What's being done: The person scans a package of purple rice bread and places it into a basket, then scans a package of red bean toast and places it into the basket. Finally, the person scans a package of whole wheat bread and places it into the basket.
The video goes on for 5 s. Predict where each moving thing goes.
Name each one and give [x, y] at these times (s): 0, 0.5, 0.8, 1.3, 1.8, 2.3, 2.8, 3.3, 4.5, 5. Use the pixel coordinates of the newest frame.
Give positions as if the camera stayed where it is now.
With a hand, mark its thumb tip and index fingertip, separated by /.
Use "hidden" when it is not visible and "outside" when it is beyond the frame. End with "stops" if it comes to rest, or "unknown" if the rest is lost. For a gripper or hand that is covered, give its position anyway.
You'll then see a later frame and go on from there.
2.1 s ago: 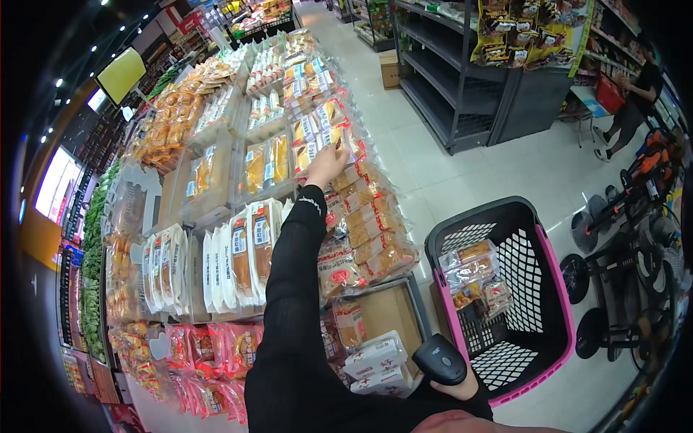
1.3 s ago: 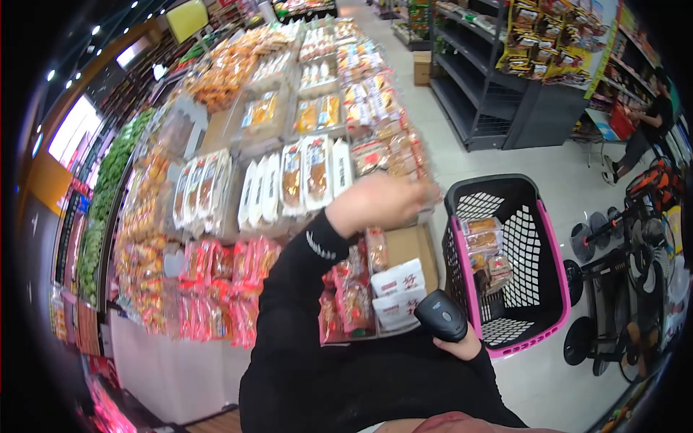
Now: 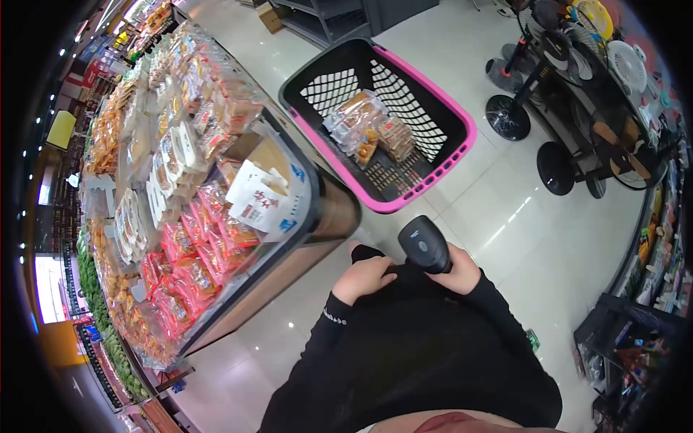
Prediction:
black handheld barcode scanner: [424, 245] [479, 221] [476, 188] [470, 160] [460, 144] [486, 102] [501, 134] [447, 196] [268, 318] [230, 263]
red bean toast package with red logo: [394, 137] [394, 137] [394, 137] [393, 134] [391, 117] [429, 103] [460, 170] [413, 256] [232, 305] [218, 288]
left hand: [393, 272]/[389, 262] [402, 152]/[405, 153] [385, 140]/[386, 144] [394, 151]/[390, 154] [389, 127]/[386, 130] [390, 137]/[396, 135] [449, 217]/[448, 189] [407, 301]/[393, 255] [230, 313]/[232, 296] [222, 298]/[221, 285]
right hand: [428, 277]/[425, 250] [476, 246]/[479, 227] [474, 209]/[476, 189] [463, 169]/[466, 162] [456, 158]/[456, 145] [472, 118]/[465, 92] [492, 174]/[479, 149] [445, 235]/[437, 215] [282, 310]/[266, 306] [245, 271]/[226, 264]

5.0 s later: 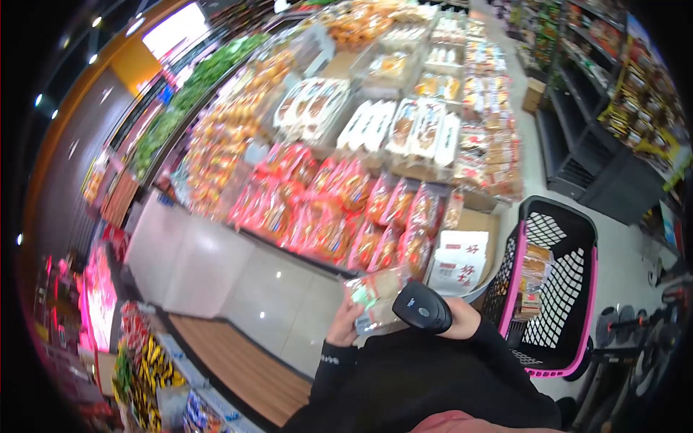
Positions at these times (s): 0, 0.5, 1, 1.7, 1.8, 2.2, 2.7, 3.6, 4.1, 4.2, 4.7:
black handheld barcode scanner: [422, 309] [447, 244] [459, 238] [460, 248] [464, 250] [482, 262] [473, 288] [545, 271] [533, 260] stops
red bean toast package with red logo: [376, 299] [400, 277] [408, 258] [405, 257] [409, 259] [415, 242] [414, 285] [478, 247] [482, 274] [483, 272] [482, 224]
left hand: [364, 304]/[364, 284] [387, 300]/[389, 269] [382, 252]/[403, 248] [375, 251]/[391, 239] [387, 255]/[395, 242] [395, 238]/[402, 227] [397, 272]/[411, 260] [461, 233]/[466, 224] [473, 248]/[478, 247] [473, 251]/[478, 247] [476, 225]/[472, 201]
right hand: [428, 329]/[419, 304] [429, 267]/[430, 252] [437, 259]/[442, 247] [433, 267]/[448, 248] [438, 270]/[452, 249] [454, 274]/[468, 256] [436, 296]/[460, 284] [519, 280]/[528, 269] [509, 278]/[520, 257] [508, 276]/[521, 258] [510, 270]/[521, 252]

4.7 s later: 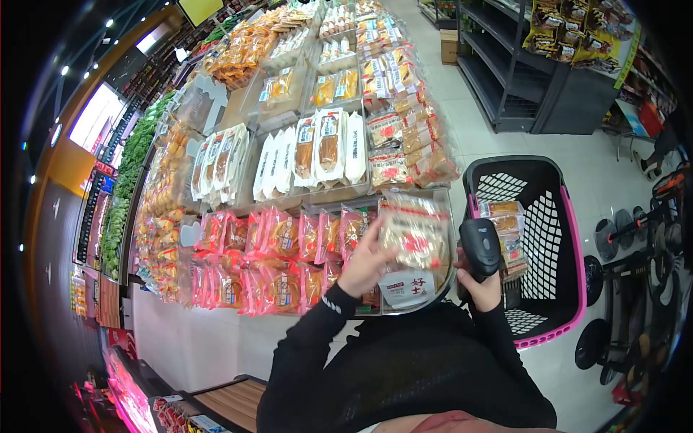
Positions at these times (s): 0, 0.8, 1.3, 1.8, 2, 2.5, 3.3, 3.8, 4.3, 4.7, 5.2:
black handheld barcode scanner: [480, 248] [466, 262] [460, 266] [462, 270] [456, 275] [433, 296] [395, 372] [484, 373] [537, 354] [546, 340] [543, 338]
red bean toast package with red logo: [414, 233] [391, 124] [386, 121] stops
left hand: [399, 248]/[391, 216] [387, 131]/[386, 124] [394, 134]/[395, 130] [398, 138]/[397, 131] [401, 164]/[402, 150] [374, 316]/[367, 314] [369, 375]/[374, 375] [434, 368]/[429, 364] [511, 341]/[510, 337] [518, 321]/[516, 316] [503, 239]/[501, 242]
right hand: [459, 274]/[466, 249] [454, 288]/[457, 272] [450, 292]/[452, 275] [452, 295]/[455, 277] [447, 303]/[451, 279] [430, 323]/[431, 300] [396, 393]/[399, 375] [475, 394]/[484, 380] [529, 373]/[536, 356] [537, 359]/[544, 344] [533, 351]/[541, 339]

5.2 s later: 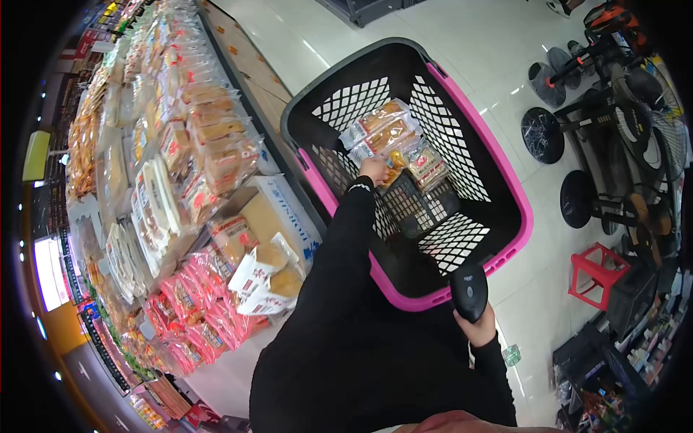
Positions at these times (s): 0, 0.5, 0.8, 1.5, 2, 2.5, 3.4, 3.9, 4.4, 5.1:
black handheld barcode scanner: [469, 291] [464, 288] [470, 288] [556, 289] [501, 355] [338, 426] [281, 432] [203, 383] [173, 353] [190, 372]
golden bread in clear bag with blue label: [392, 168] [393, 159] [391, 163] [486, 302] [398, 390] [280, 426] [252, 408] [210, 384] [185, 357] [182, 356]
left hand: [386, 162]/[386, 165] [412, 162]/[400, 163] [408, 166]/[401, 168] [397, 324]/[409, 328] [314, 421]/[320, 396] outside/[263, 418] [255, 420]/[245, 407] [204, 398]/[197, 380] [174, 368]/[177, 352] [166, 362]/[169, 356]
right hand: [456, 313]/[466, 293] [449, 303]/[457, 287] [454, 303]/[464, 288] [528, 308]/[535, 284] [473, 384]/[477, 349] outside/[329, 419] outside/[281, 432] [218, 400]/[203, 382] [182, 370]/[176, 350] [196, 382]/[189, 366]

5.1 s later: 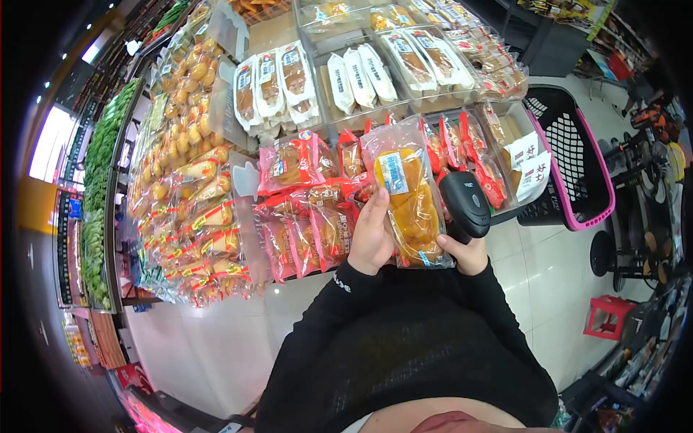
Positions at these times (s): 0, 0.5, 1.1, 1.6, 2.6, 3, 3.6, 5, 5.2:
black handheld barcode scanner: [466, 205] [523, 187] [553, 148] [543, 143] [556, 175] [535, 219] [518, 288] [615, 236] [613, 224]
golden bread in clear bag with blue label: [409, 197] [422, 168] outside [398, 12] [410, 11] stops
left hand: [382, 190]/[400, 179] [416, 159]/[415, 139] outside [388, 3]/[384, 4] [498, 14]/outside [532, 253]/[556, 211] [451, 319]/[447, 294] [573, 180]/[569, 182] [553, 182]/[552, 184]
right hand: [438, 241]/[448, 204] [507, 219]/[502, 183] [545, 167]/[538, 150] [530, 153]/[523, 144] [548, 197]/[541, 175] [531, 249]/[528, 223] [511, 319]/[516, 289] [612, 243]/[613, 237] [609, 227]/[609, 226]

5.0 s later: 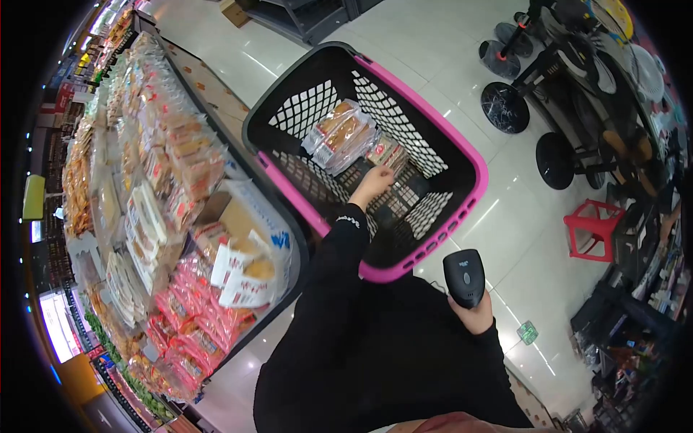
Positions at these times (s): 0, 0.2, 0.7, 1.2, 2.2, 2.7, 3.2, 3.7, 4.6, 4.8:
black handheld barcode scanner: [465, 278] [469, 244] [471, 222] [469, 217] [488, 301] [410, 385] [315, 418] [260, 406] [195, 342] [189, 347]
red bean toast package with red logo: [388, 156] [388, 156] [387, 157] [388, 158] [322, 340] [329, 416] outside [257, 415] [209, 360] [203, 364]
left hand: [393, 175]/[393, 176] [389, 171]/[390, 172] [367, 149]/[363, 155] [373, 154]/[369, 154] [284, 328]/[289, 323] [304, 420]/[308, 411] outside [236, 422]/[235, 420] [194, 366]/[192, 357] [192, 367]/[191, 357]
right hand: [450, 300]/[459, 280] [449, 266]/[458, 252] [452, 239]/[450, 228] [448, 236]/[451, 227] [484, 329]/[479, 313] [430, 397]/[409, 389] [331, 432]/[310, 422] [281, 426]/[261, 405] [209, 365]/[198, 341] [202, 371]/[191, 345]

